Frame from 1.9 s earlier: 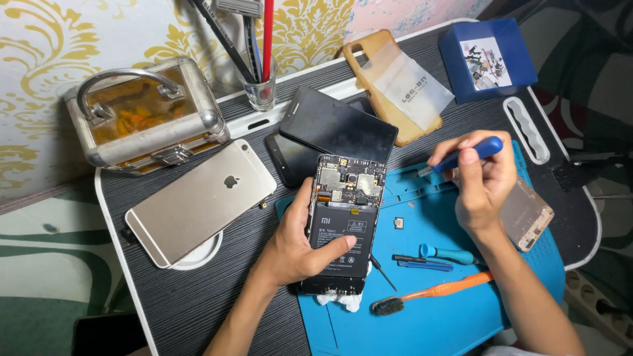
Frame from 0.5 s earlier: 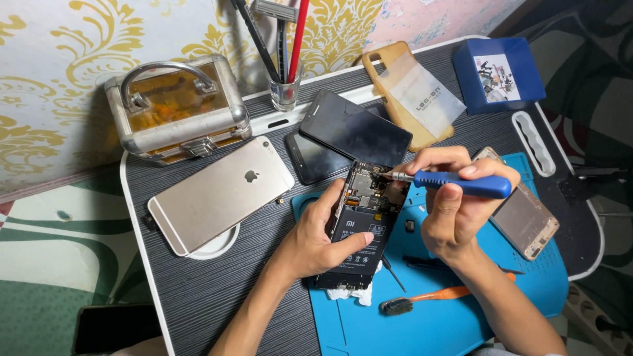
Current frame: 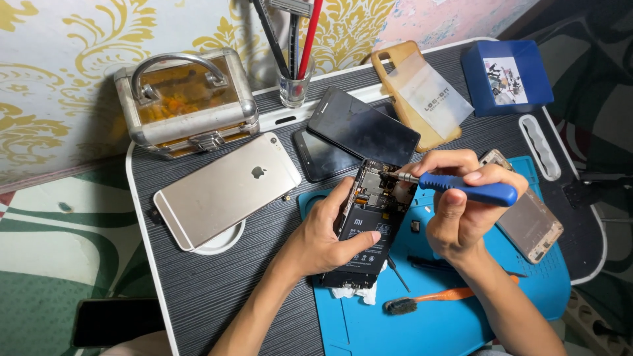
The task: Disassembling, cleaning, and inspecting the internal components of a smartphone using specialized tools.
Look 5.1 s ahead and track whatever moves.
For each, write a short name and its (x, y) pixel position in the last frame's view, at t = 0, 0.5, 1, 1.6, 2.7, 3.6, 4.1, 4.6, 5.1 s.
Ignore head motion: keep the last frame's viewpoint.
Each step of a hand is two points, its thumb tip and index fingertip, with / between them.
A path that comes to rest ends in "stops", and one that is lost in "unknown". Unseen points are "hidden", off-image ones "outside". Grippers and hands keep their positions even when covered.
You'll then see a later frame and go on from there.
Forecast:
opened black smartphone with exposed battery and circuit board: (368, 225) (366, 225) (367, 227) (361, 232) (360, 236) (357, 236) (358, 235) (360, 235) (363, 232)
blue-handled precision screwdriver: (451, 185) (441, 188) (447, 188) (434, 195) (437, 206) (449, 185) stops
left hand: (373, 235)/(370, 196) (372, 235)/(370, 190) (375, 222)/(372, 204) (358, 197)/(363, 210) (362, 199)/(371, 181) (364, 200)/(368, 176) (370, 204)/(367, 190) stops
right hand: (451, 189)/(473, 181) (437, 193)/(464, 186) (444, 194)/(467, 183) (433, 201)/(454, 190) (438, 217)/(461, 205) (462, 189)/(469, 174) (459, 189)/(469, 174) stops

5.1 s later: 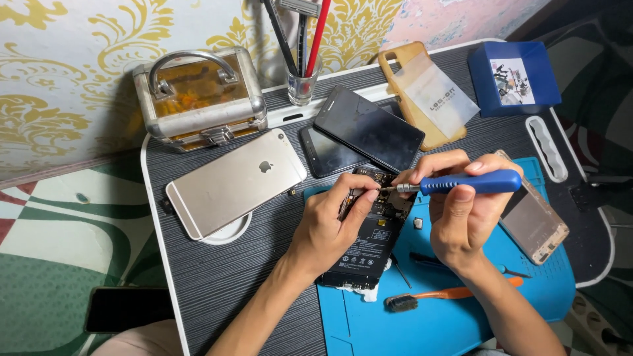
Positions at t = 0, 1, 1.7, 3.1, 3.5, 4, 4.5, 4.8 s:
blue-handled precision screwdriver: (451, 184) (449, 185) (447, 184) (432, 194) (402, 172) (400, 183) (407, 180) (405, 179)
left hand: (374, 197)/(371, 188) (376, 198)/(376, 183) (372, 206)/(361, 153) (368, 203)/(355, 151) (358, 198)/(347, 152) stops
right hand: (461, 188)/(471, 173) (454, 188)/(467, 173) (453, 190)/(468, 177) (420, 202)/(445, 185) (404, 189)/(416, 142) (393, 184)/(413, 180) (402, 177)/(447, 194) (412, 193)/(428, 174)

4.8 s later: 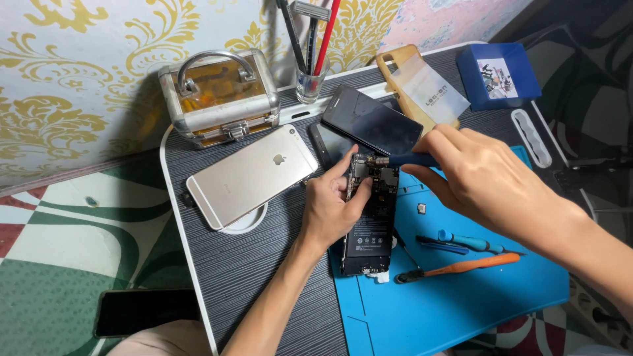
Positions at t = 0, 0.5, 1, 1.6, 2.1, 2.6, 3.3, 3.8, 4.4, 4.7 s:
right hand: (416, 172)/(430, 154) (402, 166)/(436, 163) (397, 167)/(435, 168) (390, 164)/(423, 157) (385, 152)/(425, 147) (387, 158)/(425, 153) (417, 173)/(407, 145) (421, 179)/(407, 149) (412, 180)/(404, 152) (394, 169)/(410, 154)

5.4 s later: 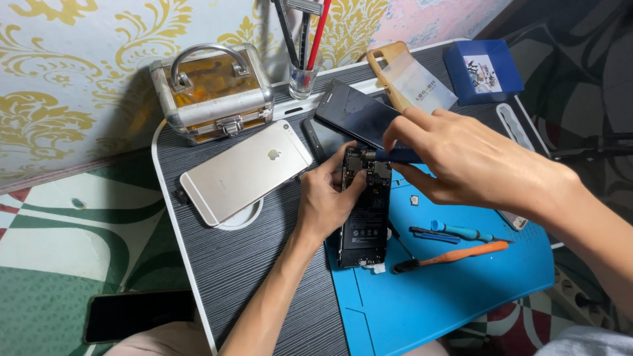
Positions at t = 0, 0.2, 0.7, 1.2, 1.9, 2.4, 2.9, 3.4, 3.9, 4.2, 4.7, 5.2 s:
blue-handled precision screwdriver: (400, 155) (400, 151) (399, 149) (399, 149) (396, 154) (397, 150) (400, 149) (504, 133) (484, 177) (468, 154) (461, 161) (467, 147)
left hand: (364, 175)/(355, 143) (366, 177)/(354, 143) (363, 176)/(354, 143) (363, 177)/(352, 143) (363, 176)/(354, 142) (364, 177)/(354, 142) (364, 179)/(353, 141) (366, 178)/(358, 139) (366, 174)/(356, 137) (367, 173)/(357, 136) (364, 173)/(358, 138) (379, 185)/(355, 135)
right hand: (410, 173)/(398, 143) (399, 162)/(406, 144) (388, 156)/(405, 143) (388, 154)/(417, 150) (391, 169)/(396, 149) (383, 160)/(396, 146) (384, 155)/(401, 145) (490, 139)/(496, 128) (476, 181)/(479, 170) (468, 150)/(464, 148) (459, 152)/(453, 157) (477, 131)/(463, 141)

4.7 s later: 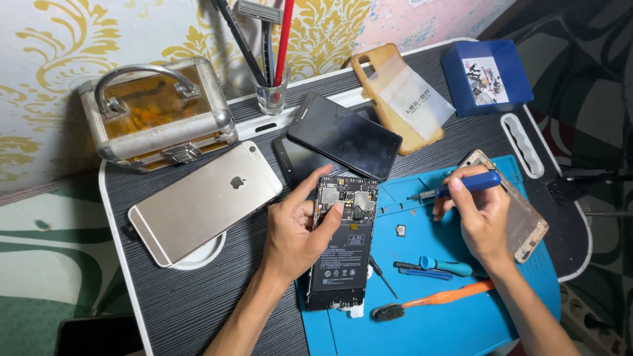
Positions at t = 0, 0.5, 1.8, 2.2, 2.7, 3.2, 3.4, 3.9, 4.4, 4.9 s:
blue-handled precision screwdriver: (456, 188) (462, 177) (400, 175) (407, 180) (410, 186) (414, 189) (444, 181) (428, 191) (427, 195) (413, 213)
left hand: (337, 209)/(331, 166) (354, 223)/(328, 162) (352, 211)/(352, 207) (352, 211)/(349, 210) (352, 212)/(349, 209) (353, 212)/(351, 207) (352, 214)/(349, 210) (351, 218)/(348, 208) stops
right hand: (454, 177)/(447, 181) (474, 160)/(458, 168) (409, 161)/(393, 168) (411, 172)/(400, 173) (407, 179)/(400, 179) (409, 186)/(403, 185) (444, 177)/(444, 171) (416, 188)/(422, 185) (412, 195)/(419, 194) (400, 219)/(405, 207)

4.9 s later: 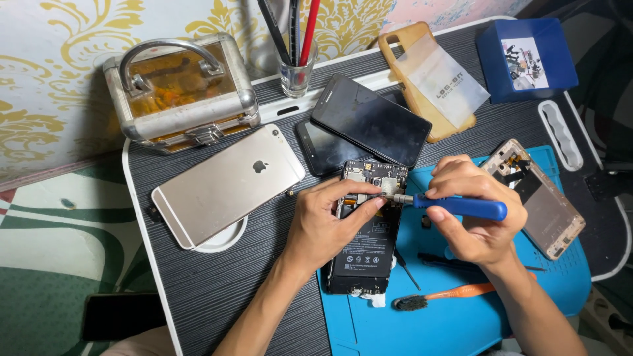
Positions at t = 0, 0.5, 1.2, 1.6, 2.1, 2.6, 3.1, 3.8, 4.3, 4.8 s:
blue-handled precision screwdriver: (445, 204) (446, 198) (470, 189) (466, 192) (462, 196) (455, 188) (447, 196) (448, 202) (450, 196) (456, 195)
left hand: (380, 205)/(378, 193) (379, 207)/(378, 196) (382, 207)/(384, 192) (383, 214)/(384, 192) (382, 214)/(385, 191) (375, 215)/(372, 150) (371, 214)/(348, 140) (371, 216)/(346, 142) (372, 222)/(344, 138) (375, 222)/(347, 137)
right hand: (430, 209)/(436, 197) (433, 202)/(437, 190) (457, 189)/(463, 180) (449, 190)/(459, 187) (443, 195)/(453, 191) (427, 190)/(475, 166) (462, 214)/(468, 199) (448, 218)/(463, 196) (455, 219)/(459, 186) (469, 221)/(477, 189)

